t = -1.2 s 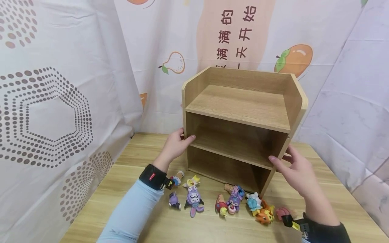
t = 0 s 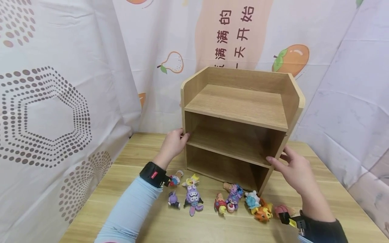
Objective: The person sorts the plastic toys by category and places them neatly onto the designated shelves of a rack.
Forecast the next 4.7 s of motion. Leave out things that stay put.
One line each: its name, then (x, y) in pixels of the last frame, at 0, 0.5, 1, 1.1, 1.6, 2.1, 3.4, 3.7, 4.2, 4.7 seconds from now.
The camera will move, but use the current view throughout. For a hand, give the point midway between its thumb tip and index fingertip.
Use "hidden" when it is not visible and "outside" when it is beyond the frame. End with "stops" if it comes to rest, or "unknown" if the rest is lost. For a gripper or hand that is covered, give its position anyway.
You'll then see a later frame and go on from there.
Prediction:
right hand: (276, 150) (275, 151) (274, 150) (273, 149) (273, 145) (272, 141) stops

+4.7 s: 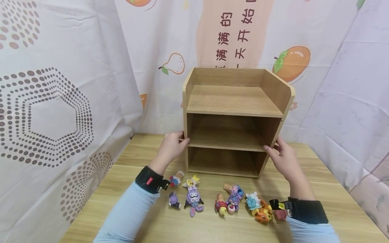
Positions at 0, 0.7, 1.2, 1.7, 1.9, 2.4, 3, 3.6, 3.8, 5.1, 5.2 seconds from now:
small purple and black Kuromi figure: (174, 200) (174, 200) (174, 200) (174, 200) (174, 200) (174, 200) (174, 200) (174, 202) (175, 202) (176, 192) (178, 189)
left hand: (191, 139) (189, 140) (186, 146) (187, 160) (187, 164) (184, 178) (180, 192) (180, 199) (180, 200) (181, 194) (182, 192)
right hand: (271, 140) (278, 141) stops

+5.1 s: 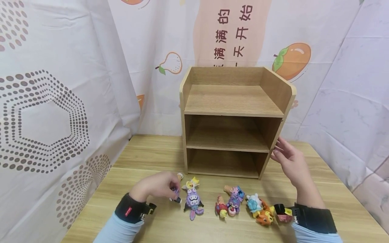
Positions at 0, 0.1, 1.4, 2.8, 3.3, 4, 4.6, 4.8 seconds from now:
small purple and black Kuromi figure: (175, 196) (177, 193) (184, 161) (196, 138) (199, 122) (202, 111) (204, 106) (206, 105)
left hand: (180, 198) (181, 195) (189, 163) (203, 137) (207, 121) (210, 107) (210, 104) (212, 104)

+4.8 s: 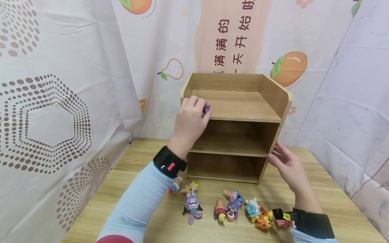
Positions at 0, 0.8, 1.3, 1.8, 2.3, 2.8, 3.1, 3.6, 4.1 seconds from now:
left hand: (211, 108) (210, 105) (206, 107) (205, 108) (204, 105) (206, 103) (206, 103) (204, 100) (198, 105)

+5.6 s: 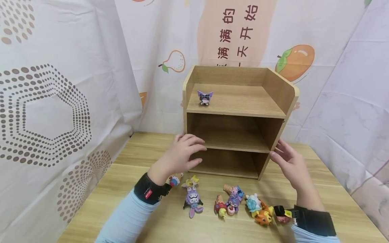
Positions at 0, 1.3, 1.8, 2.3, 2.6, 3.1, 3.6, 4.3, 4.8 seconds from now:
left hand: (208, 156) (205, 189) (204, 196) (201, 199) (198, 201) (195, 202) (196, 203) (196, 207) (202, 203)

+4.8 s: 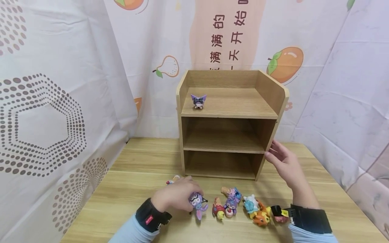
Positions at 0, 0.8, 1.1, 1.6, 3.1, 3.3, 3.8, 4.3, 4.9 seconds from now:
purple bunny-eared figure: (198, 203) (200, 185) (200, 180) (196, 171) (193, 164) (195, 162) (200, 153) (207, 139) (214, 127)
left hand: (200, 205) (206, 188) (206, 183) (203, 173) (199, 166) (201, 164) (207, 154) (214, 140) (221, 128)

